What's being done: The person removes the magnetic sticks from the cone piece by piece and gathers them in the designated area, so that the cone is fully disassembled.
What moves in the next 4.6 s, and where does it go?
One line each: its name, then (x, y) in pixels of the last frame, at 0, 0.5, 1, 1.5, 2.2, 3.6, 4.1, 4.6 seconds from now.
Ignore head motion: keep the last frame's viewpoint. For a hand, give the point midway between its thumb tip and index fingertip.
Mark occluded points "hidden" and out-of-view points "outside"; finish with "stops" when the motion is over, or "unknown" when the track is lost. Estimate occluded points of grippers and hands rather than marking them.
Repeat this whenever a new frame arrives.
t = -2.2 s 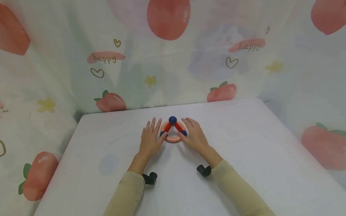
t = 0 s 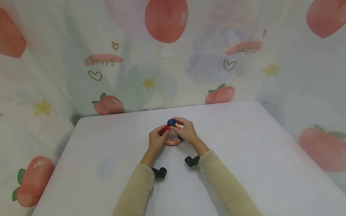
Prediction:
left hand: (175, 127) (175, 127) (174, 128) (174, 129) (172, 128) (167, 134) (175, 122) (181, 122)

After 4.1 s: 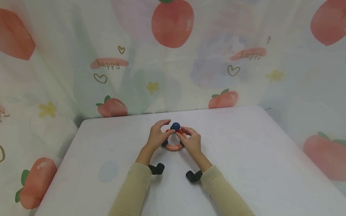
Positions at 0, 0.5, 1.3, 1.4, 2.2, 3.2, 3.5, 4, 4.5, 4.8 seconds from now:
dark blue magnetic ball: (176, 127) (176, 126) (174, 124) (175, 123) (176, 122) (176, 122) (176, 122) (172, 110) (160, 121) (155, 126)
left hand: (178, 126) (184, 126) (182, 124) (182, 123) (183, 121) (184, 121) (183, 121) (178, 111) (168, 120) (163, 125)

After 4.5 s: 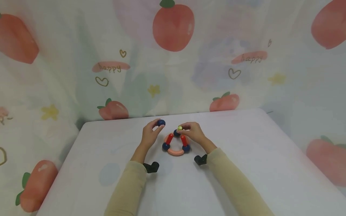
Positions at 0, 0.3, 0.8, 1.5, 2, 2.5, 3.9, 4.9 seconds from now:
dark blue magnetic ball: (161, 124) (156, 129) (156, 133) stops
red magnetic stick: (169, 139) (171, 138) (174, 136) stops
peach ring with blue balls: (176, 145) (178, 144) (181, 143) stops
lime green magnetic stick: (180, 128) (182, 128) (188, 128) (190, 129) stops
left hand: (169, 122) (164, 128) (164, 132) (164, 133) (164, 133) (164, 132) (195, 144) (195, 145)
right hand: (185, 130) (187, 130) (192, 129) (195, 129) (198, 130) (201, 139) (194, 148) (194, 150)

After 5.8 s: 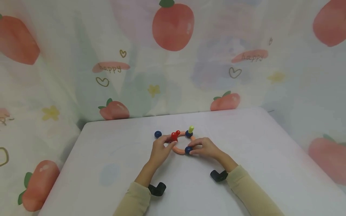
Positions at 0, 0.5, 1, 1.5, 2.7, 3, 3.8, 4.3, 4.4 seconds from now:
red magnetic stick: (174, 137) (161, 143) (159, 144) (158, 143) (159, 147) stops
red magnetic stick: (177, 133) (177, 133) (177, 133) (177, 133) (177, 133) (177, 133) (180, 140) stops
left hand: (181, 139) (169, 145) (166, 147) (165, 147) (168, 139) (177, 136) (183, 146) (185, 149) (186, 149)
right hand: (195, 149) (194, 149) (195, 149) (195, 149) (191, 149) (190, 150) (200, 147) (203, 143) (204, 142)

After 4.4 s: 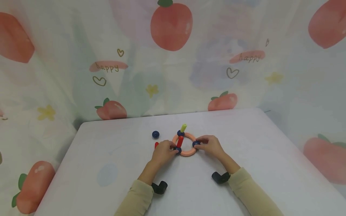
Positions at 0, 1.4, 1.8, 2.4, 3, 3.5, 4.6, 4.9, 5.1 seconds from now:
red magnetic stick: (180, 142) (188, 142) (188, 142) (188, 142) (186, 139) (178, 132) (152, 144) (151, 148) (150, 147)
left hand: (184, 149) (194, 142) (194, 141) (194, 142) (193, 138) (185, 131) (158, 144) (157, 147) (157, 147)
right hand: (201, 142) (198, 148) (195, 151) stops

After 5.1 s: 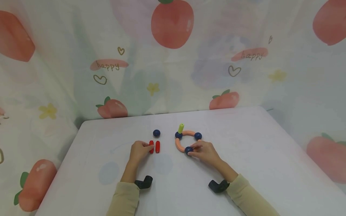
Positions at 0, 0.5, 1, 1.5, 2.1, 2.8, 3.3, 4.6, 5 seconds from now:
lime green magnetic stick: (181, 128) (181, 128) (181, 128) (181, 128) (180, 131) (183, 133) (183, 134) (182, 136) (181, 137)
left hand: (158, 146) (158, 147) (178, 140) (184, 140) (186, 145) (182, 142) (185, 134) (189, 135) (189, 136)
right hand: (195, 151) (195, 151) (195, 150) (195, 150) (202, 150) (208, 147) (203, 143) (186, 145) (186, 146)

